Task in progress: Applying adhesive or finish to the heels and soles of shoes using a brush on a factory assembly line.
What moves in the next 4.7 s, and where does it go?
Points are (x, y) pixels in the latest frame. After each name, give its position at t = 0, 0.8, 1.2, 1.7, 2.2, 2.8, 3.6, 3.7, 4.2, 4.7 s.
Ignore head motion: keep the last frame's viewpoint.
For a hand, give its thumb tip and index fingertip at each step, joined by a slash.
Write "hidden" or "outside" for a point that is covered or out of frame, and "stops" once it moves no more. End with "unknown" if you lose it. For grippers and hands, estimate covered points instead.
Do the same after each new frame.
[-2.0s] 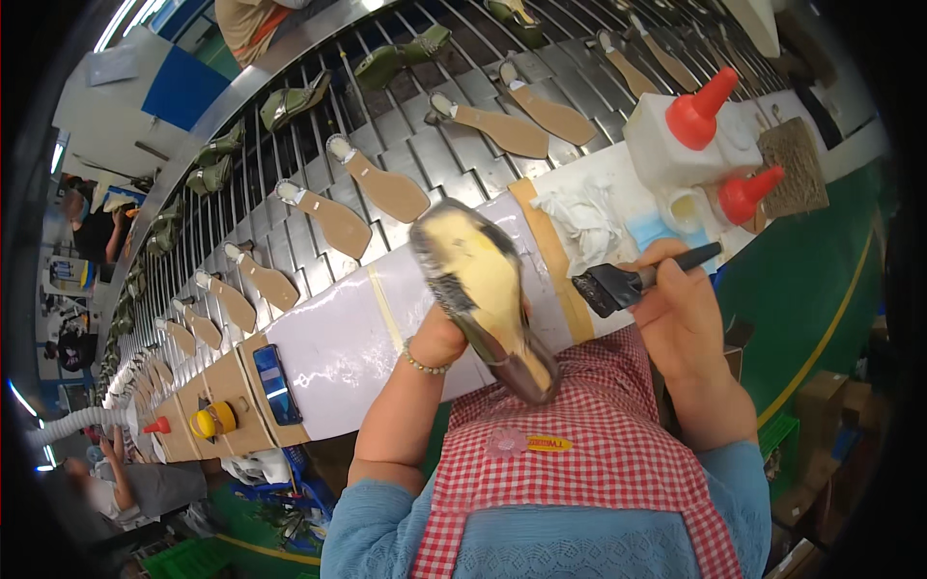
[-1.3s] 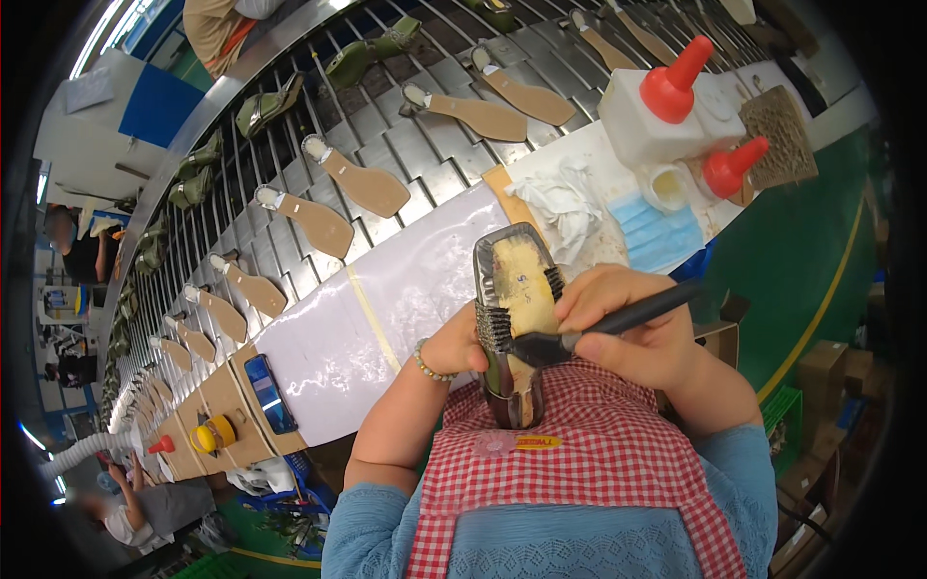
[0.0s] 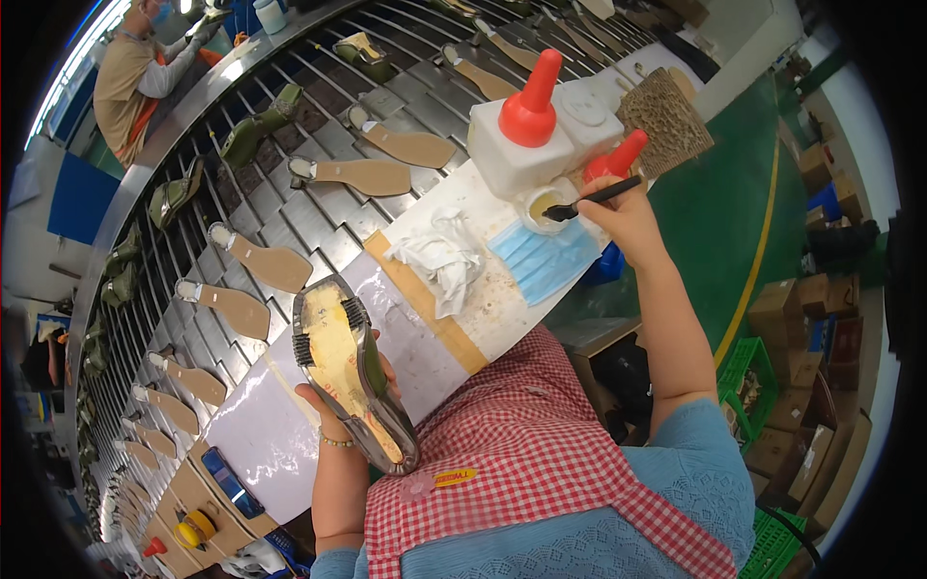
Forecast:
black glue brush: (594, 198) (602, 265) (481, 414) (478, 438) (469, 427) (474, 410) (413, 362) (408, 357) (405, 393) (430, 354)
green shoe with metallic heel: (352, 373) (409, 360) (415, 370) (414, 377) (413, 384) (352, 373) (378, 424) (378, 424) (374, 430) (314, 416)
left hand: (288, 393)/(371, 331) (329, 352)/(424, 329) (343, 360)/(427, 341) (346, 367)/(426, 349) (344, 372)/(427, 352) (308, 400)/(355, 342) (368, 415)/(350, 422) (383, 416)/(343, 420) (369, 423)/(348, 429) (346, 424)/(299, 396)
right hand: (582, 208)/(584, 197) (640, 244)/(606, 249) (466, 443)/(455, 421) (457, 457)/(452, 438) (448, 449)/(444, 430) (470, 436)/(461, 407) (398, 378)/(397, 367) (393, 372)/(394, 361) (389, 408)/(390, 397) (423, 362)/(421, 349)

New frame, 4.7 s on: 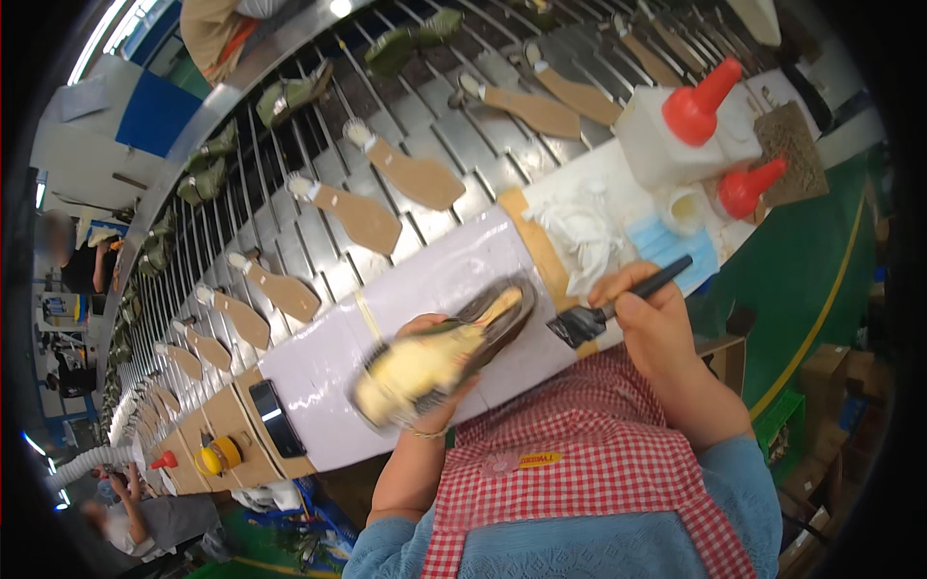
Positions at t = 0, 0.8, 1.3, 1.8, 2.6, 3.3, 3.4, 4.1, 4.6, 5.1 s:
black glue brush: (623, 300) (690, 236) (678, 201) (708, 231) (694, 218) (704, 228) (696, 226) (555, 403) (548, 444) (548, 435)
green shoe with metallic heel: (439, 352) outside (475, 13) stops
green shoe with metallic heel: (411, 41) (411, 41) (413, 51) (360, 62) (368, 303) (409, 353) (412, 362) (489, 376) (485, 383) (460, 379)
left hand: (482, 366)/(432, 326) (467, 5)/outside (452, 15)/(433, 2) (378, 42)/(365, 36) (390, 315)/(367, 279) (471, 372)/(412, 309) (475, 378)/(415, 318) (517, 385)/(453, 335) (508, 381)/(452, 345) (489, 377)/(442, 320)
right hand: (615, 306)/(613, 293) (690, 247)/(682, 237) (678, 209)/(670, 202) (705, 241)/(706, 224) (690, 233)/(697, 220) (715, 220)/(703, 229) (709, 216)/(696, 232) (535, 422)/(533, 400) (519, 457)/(524, 441) (523, 462)/(527, 433)

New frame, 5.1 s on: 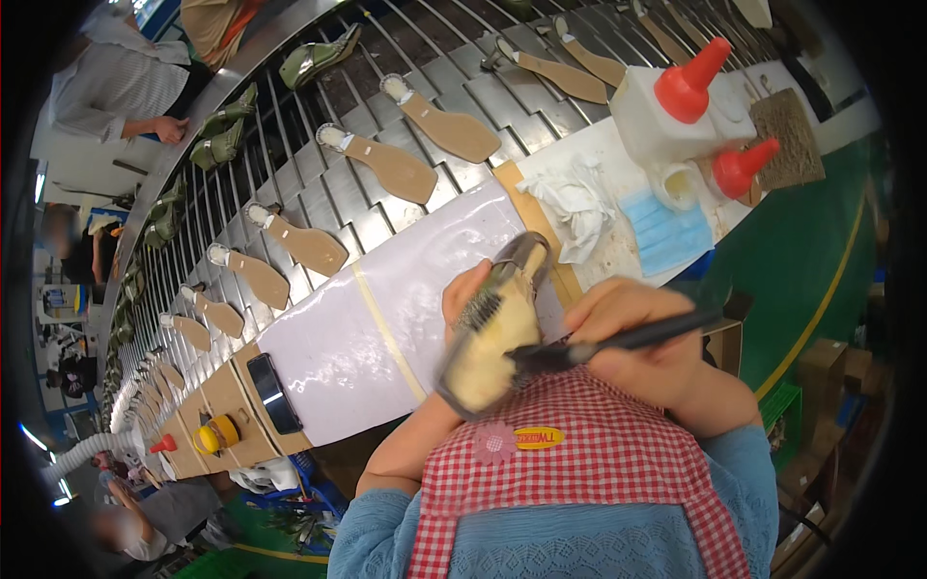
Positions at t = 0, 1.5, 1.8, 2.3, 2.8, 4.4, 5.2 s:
black glue brush: (611, 342) (661, 304) (544, 265) (513, 258) (556, 286) (498, 300) (474, 329)
green shoe with metallic heel: (494, 326) (488, 324) (441, 325) (438, 353) (430, 338) (415, 344) (411, 348)
left hand: (529, 316)/(485, 261) (459, 364)/(498, 290) (362, 311)/(483, 276) (364, 316)/(496, 309) (454, 337)/(430, 301) (411, 297)/(410, 292) (400, 312)/(404, 300)
right hand: (589, 372)/(592, 341) (636, 322)/(642, 284) (531, 276)/(517, 248) (492, 283)/(488, 258) (555, 286)/(533, 259) (487, 296)/(487, 287) (462, 336)/(460, 319)

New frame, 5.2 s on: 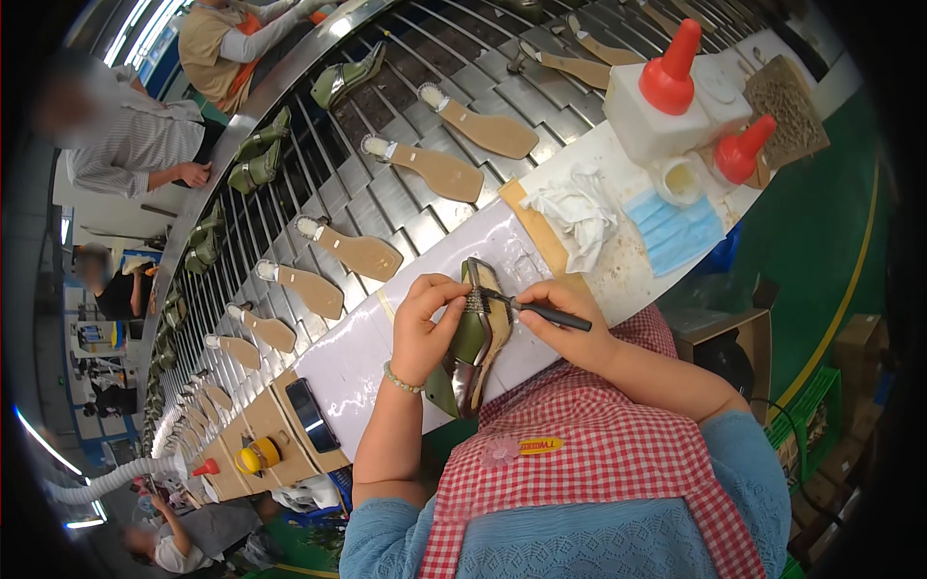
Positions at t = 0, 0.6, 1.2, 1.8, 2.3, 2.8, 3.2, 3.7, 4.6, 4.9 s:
black glue brush: (536, 308) (530, 310) (704, 229) (691, 181) (705, 198) (729, 223) (597, 378) (592, 409) (544, 331) (524, 336)
green shoe with metallic heel: (475, 336) (469, 340) (463, 341) (452, 333) (452, 326) (502, 312) (511, 331) (485, 355) (448, 387) (449, 387)
left hand: (461, 302)/(465, 289) (455, 306)/(461, 294) (479, 363)/(458, 323) (414, 319)/(465, 302) (405, 307)/(466, 287) (465, 285)/(498, 266) (491, 319)/(501, 287) unknown
right hand: (525, 316)/(522, 300) (521, 316)/(517, 302) (693, 236)/(697, 217) (686, 193)/(691, 180) (714, 187)/(703, 195) (757, 214)/(731, 203) (577, 403)/(574, 383) (566, 423)/(573, 405) (525, 339)/(527, 322) (506, 345)/(508, 332)

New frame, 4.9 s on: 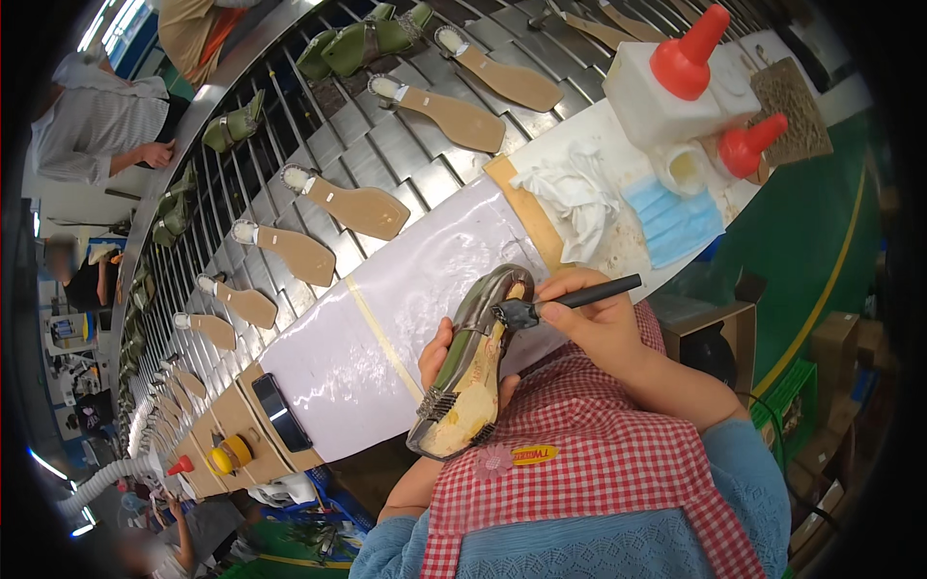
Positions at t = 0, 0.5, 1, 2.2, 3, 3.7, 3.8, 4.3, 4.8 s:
black glue brush: (568, 300) (555, 330) (616, 289) (708, 180) (740, 172) (693, 176) (706, 178) (702, 182) (603, 360)
green shoe with metallic heel: (469, 362) (467, 369) (404, 309) outside stops
green shoe with metallic heel: (401, 30) (401, 30) (401, 30) (427, 34) (249, 91) (338, 289) (357, 291) (413, 326) (494, 337)
left hand: (512, 379)/(446, 332) (508, 382)/(445, 340) (404, 331)/(388, 292) outside (227, 93)/(231, 76) (370, 312)/(327, 264) (400, 310)/(351, 262) (469, 330)/(407, 288) (493, 332)/(451, 314)
right hand: (548, 310)/(550, 296) (531, 340)/(535, 325) (601, 299)/(601, 280) (704, 179)/(698, 179) (725, 180)/(734, 165) (686, 188)/(691, 177) (694, 186)/(696, 177) (716, 168)/(703, 186) (602, 371)/(599, 340)

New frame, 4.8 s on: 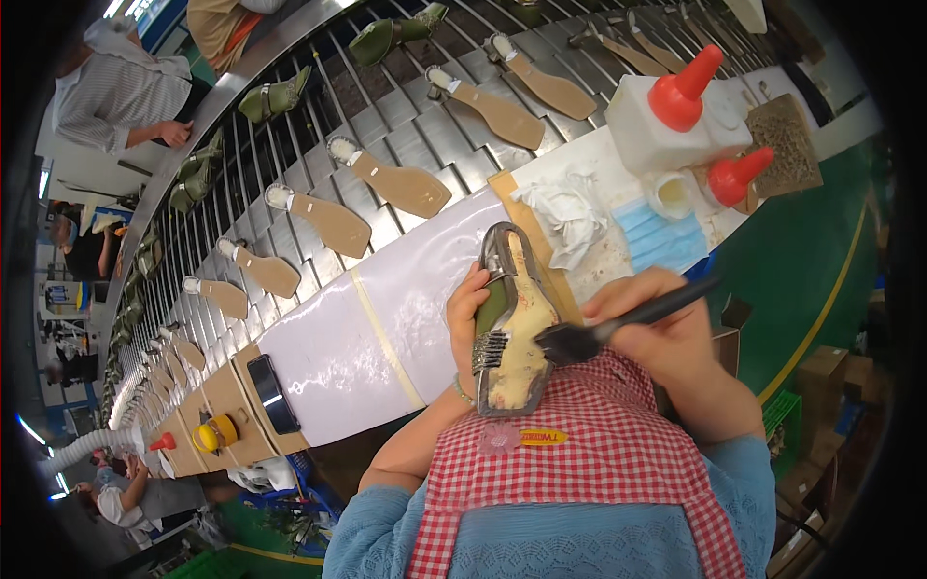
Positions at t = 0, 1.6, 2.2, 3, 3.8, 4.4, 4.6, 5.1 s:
black glue brush: (626, 320) (615, 328) (558, 360) (588, 379) (696, 214) (689, 210) (741, 221) (535, 407)
green shoe with metallic heel: (511, 321) (451, 325) (486, 343) (493, 352) (423, 338) (422, 343) (454, 333) (472, 352)
left hand: (517, 312)/(484, 290) (476, 321)/(472, 271) (449, 351)/(507, 312) (451, 346)/(509, 323) (346, 315)/(457, 299) (349, 312)/(464, 304) (391, 292)/(488, 296) (413, 306)/(495, 309)
right hand: (625, 329)/(623, 304) (602, 348)/(604, 315) (530, 369)/(539, 343) (559, 404)/(569, 373) (685, 220)/(691, 210) (712, 215)/(698, 219) (766, 238)/(750, 219) (511, 427)/(512, 406)

